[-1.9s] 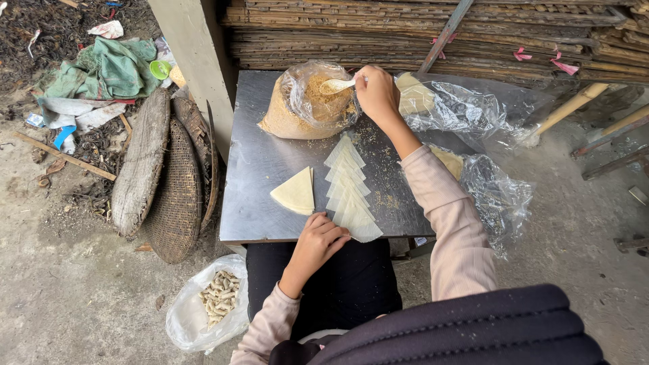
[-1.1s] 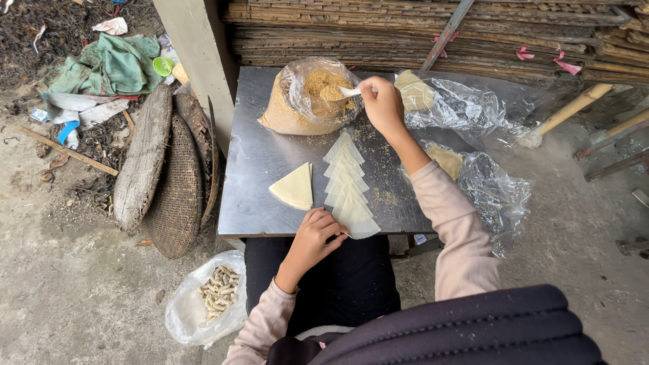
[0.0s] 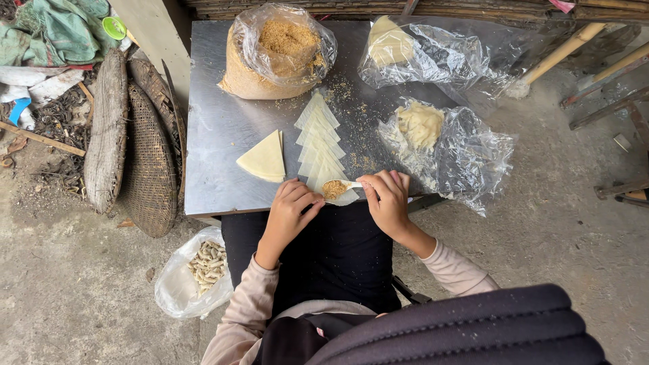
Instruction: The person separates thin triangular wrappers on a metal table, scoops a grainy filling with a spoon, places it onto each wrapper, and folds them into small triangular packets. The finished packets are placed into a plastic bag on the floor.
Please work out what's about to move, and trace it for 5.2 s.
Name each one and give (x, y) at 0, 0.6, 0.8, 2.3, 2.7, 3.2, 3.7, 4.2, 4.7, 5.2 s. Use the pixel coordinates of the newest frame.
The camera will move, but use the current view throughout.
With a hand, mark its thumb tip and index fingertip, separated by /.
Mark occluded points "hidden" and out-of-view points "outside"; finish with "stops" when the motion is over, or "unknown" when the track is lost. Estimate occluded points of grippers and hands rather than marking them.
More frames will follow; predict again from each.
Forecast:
white plastic spoon: (341, 187) (363, 171) (371, 161) (376, 160) stops
thin triangular wrapper: (340, 196) (339, 192) (342, 195) (331, 188) (328, 185) (329, 178) (325, 176) (322, 166) (317, 178) (304, 185)
left hand: (323, 204)/(319, 198) (328, 203)/(326, 197) (331, 204)/(330, 188) (329, 194)/(327, 189) (328, 189)/(326, 185) (326, 182)/(325, 177) (323, 174)/(320, 171) (320, 170)/(318, 164) (315, 185)/(313, 179) (311, 190)/(307, 187)
right hand: (365, 181)/(362, 179) (384, 167)/(381, 168) (388, 162)/(388, 155) (333, 193)/(334, 184) (335, 187)/(333, 181) (332, 182)/(330, 174) (329, 178)/(328, 166) (330, 171)/(325, 162) (326, 178)/(324, 160) (325, 150)/(326, 129)

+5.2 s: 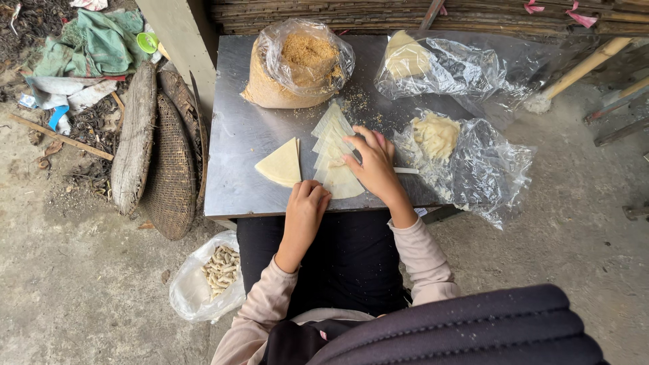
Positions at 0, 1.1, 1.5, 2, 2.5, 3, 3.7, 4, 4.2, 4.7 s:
white plastic spoon: (406, 170) (368, 176) (372, 169) (356, 178) (356, 175) (355, 174) (384, 162) (393, 172) stops
left hand: (329, 195)/(325, 192) (197, 278)/(188, 270) (276, 221)/(276, 212) (329, 193)/(327, 190) (334, 189)/(334, 184) (331, 192)/(336, 181) (337, 195)/(341, 182) (338, 199)/(339, 191) (339, 195)/(337, 189) (340, 183)/(337, 178)
right hand: (343, 157)/(345, 136) (395, 175)/(399, 170) (396, 177)/(398, 175) (381, 178)/(375, 172) (379, 186)/(370, 176) (377, 187)/(369, 176) (393, 178)/(397, 171) (356, 199)/(357, 185) (350, 198)/(351, 180) (343, 178)/(344, 170)

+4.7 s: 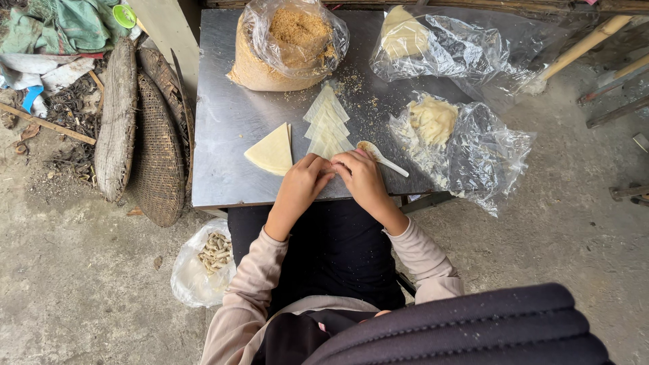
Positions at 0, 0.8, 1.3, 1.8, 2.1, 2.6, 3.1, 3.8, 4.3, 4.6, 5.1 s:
white plastic spoon: (381, 158) (381, 158) (381, 158) (381, 158) (381, 158) (381, 158) (381, 158) (381, 158) (381, 158) (381, 158) (367, 164)
thin triangular wrapper: (332, 165) (329, 165) (330, 162) (327, 153) (326, 153) (332, 152) (338, 138) (330, 148) (332, 155) (347, 136) (219, 225)
thin triangular wrapper: hidden hidden hidden (329, 165) (329, 165) (329, 165) (329, 165) (327, 173) stops
left hand: (331, 173)/(328, 167) (330, 166)/(328, 162) (329, 164)/(328, 159) (328, 161)/(328, 155) (327, 158)/(326, 151) (322, 167)/(320, 161) (320, 174)/(319, 171) (323, 185)/(321, 183) (321, 191)/(319, 189) (324, 195)/(315, 173) (217, 232)/(210, 222)
right hand: (334, 166)/(335, 159) (335, 172)/(334, 161) (337, 166)/(335, 157) (338, 161)/(332, 153) (335, 157)/(331, 149) (340, 158)/(332, 146) (342, 139)/(331, 113) (333, 154)/(334, 144) (337, 162)/(340, 151) (351, 145)/(354, 138) (387, 168)/(395, 156)

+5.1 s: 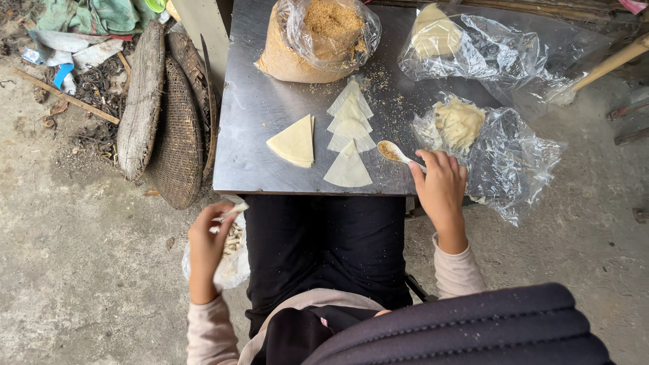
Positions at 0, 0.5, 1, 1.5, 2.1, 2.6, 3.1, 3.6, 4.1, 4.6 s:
white plastic spoon: (396, 154) (375, 157) (355, 164) (358, 167) (390, 145) stops
left hand: (236, 215)/(230, 206) (217, 239)/(202, 241) (278, 195)/(275, 184) (331, 181)/(329, 169) (332, 178)/(331, 171) (346, 189)/(346, 169) (342, 188)/(344, 182) (347, 173)/(347, 167) stops
right hand: (409, 163)/(418, 152) (399, 158)/(397, 155) (376, 178)/(371, 167) (382, 180)/(378, 171) (369, 178)/(373, 172) (364, 188)/(365, 172) (354, 195)/(357, 178) (353, 175)/(355, 172) (355, 173)/(353, 168) (357, 176)/(353, 165)

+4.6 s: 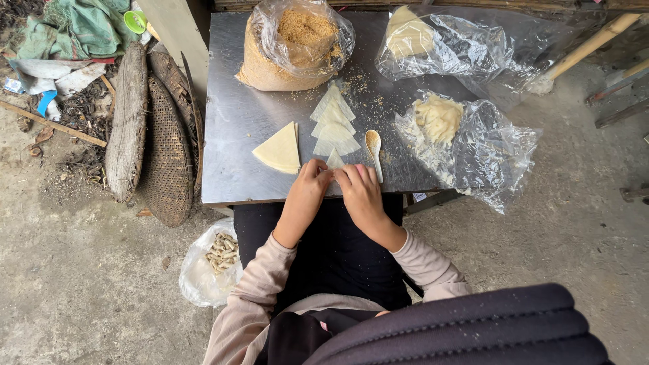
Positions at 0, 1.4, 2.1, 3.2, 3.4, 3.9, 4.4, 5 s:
white plastic spoon: (374, 151) (374, 151) (374, 151) (386, 125) (351, 54) (300, 27) (348, 66) (349, 176)
thin triangular wrapper: (335, 164) (335, 164) (337, 165) (188, 277) hidden hidden hidden hidden
thin triangular wrapper: (335, 140) (335, 140) (335, 140) (335, 140) (335, 140) (335, 140) (336, 141) (338, 180)
left hand: (331, 180)/(332, 172) (334, 178)/(332, 169) (333, 174)/(333, 166) (198, 274)/(190, 269) (209, 264)/(203, 262) (298, 182)/(302, 172) (328, 155)/(326, 149) (328, 199)/(328, 193)
right hand: (342, 180)/(336, 169) (338, 174)/(336, 166) (337, 175)/(339, 164) (410, 128)/(407, 121) (383, 56)/(378, 51) (318, 16)/(311, 17) (380, 61)/(371, 61) (373, 175)/(371, 174)

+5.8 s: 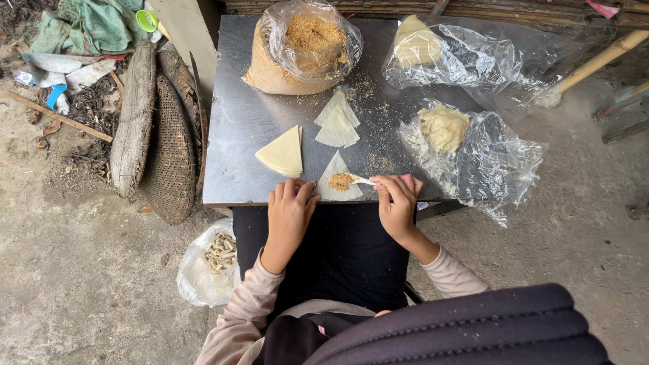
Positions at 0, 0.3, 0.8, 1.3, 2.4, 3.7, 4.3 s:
white plastic spoon: (350, 179) (351, 178) (370, 169) (378, 184) stops
thin triangular wrapper: (339, 180) (339, 180) (342, 180) (337, 174) (337, 164) stops
left hand: (317, 196)/(311, 182) (319, 193)/(317, 183) (330, 193)/(331, 177) (332, 195)/(330, 187) (335, 181)/(335, 174) (332, 169)/(331, 165) (333, 172)/(333, 167)
right hand: (377, 183)/(373, 179) (378, 182)/(375, 178) (391, 178)/(395, 170) (343, 201)/(344, 183) (340, 181)/(340, 171) (338, 170)/(337, 161) (340, 172)/(337, 165)

